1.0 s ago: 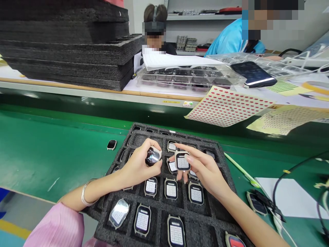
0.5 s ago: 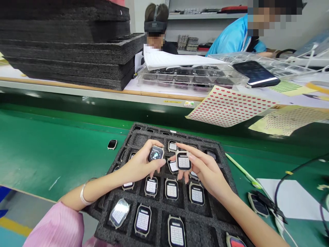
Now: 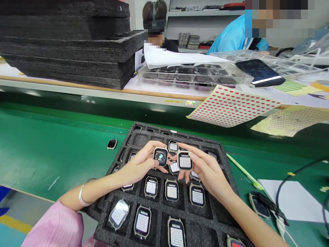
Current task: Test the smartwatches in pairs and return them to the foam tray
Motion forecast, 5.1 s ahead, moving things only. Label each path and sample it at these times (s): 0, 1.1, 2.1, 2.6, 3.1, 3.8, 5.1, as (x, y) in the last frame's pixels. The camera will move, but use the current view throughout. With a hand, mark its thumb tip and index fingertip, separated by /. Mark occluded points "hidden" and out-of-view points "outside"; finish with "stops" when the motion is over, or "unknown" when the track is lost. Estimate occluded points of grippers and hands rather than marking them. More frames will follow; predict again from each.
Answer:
silver smartwatch: (160, 157) (180, 180) (182, 178) (180, 177) (179, 176) (180, 182) (169, 168)
silver smartwatch: (185, 161) hidden (172, 158) hidden hidden (172, 163) (182, 155)
left hand: (161, 163)/(166, 148) (190, 203)/(193, 170) (190, 197)/(190, 167) unknown
right hand: (188, 152)/(177, 144) (192, 190)/(172, 174) (192, 186)/(175, 165) unknown

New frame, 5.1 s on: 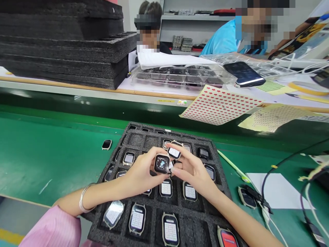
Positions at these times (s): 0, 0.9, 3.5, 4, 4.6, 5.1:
silver smartwatch: (162, 164) (163, 168) hidden hidden (151, 174) (158, 170)
silver smartwatch: (174, 151) (181, 149) hidden hidden (188, 165) (185, 169)
left hand: (170, 175)/(168, 158) (173, 182)/(168, 162) unknown
right hand: (171, 167)/(167, 144) (184, 149)/(185, 130) unknown

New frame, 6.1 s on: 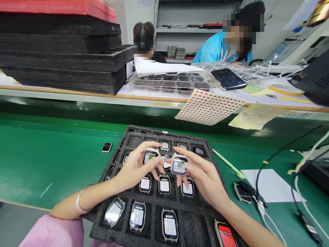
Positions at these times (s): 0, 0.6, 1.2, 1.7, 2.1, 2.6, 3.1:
silver smartwatch: (151, 158) (141, 154) (133, 140) stops
silver smartwatch: (179, 165) (165, 155) (148, 143) hidden hidden hidden hidden
silver smartwatch: (164, 145) (164, 145) (164, 145) (166, 146) (166, 140) (149, 141) (155, 148)
silver smartwatch: (182, 147) (182, 147) (183, 147) (184, 148) (189, 137) (176, 147) (181, 152)
left hand: (160, 158)/(161, 145) (154, 165)/(149, 136) (138, 144)/(139, 136) (165, 151)/(166, 144) (169, 147)/(167, 138) (155, 150)/(157, 133) (160, 145)/(163, 139)
right hand: (182, 163)/(175, 147) (163, 164)/(160, 140) (169, 146)/(166, 140) (181, 151)/(179, 146) (193, 139)/(186, 130) (175, 152)/(173, 138) (184, 148)/(177, 143)

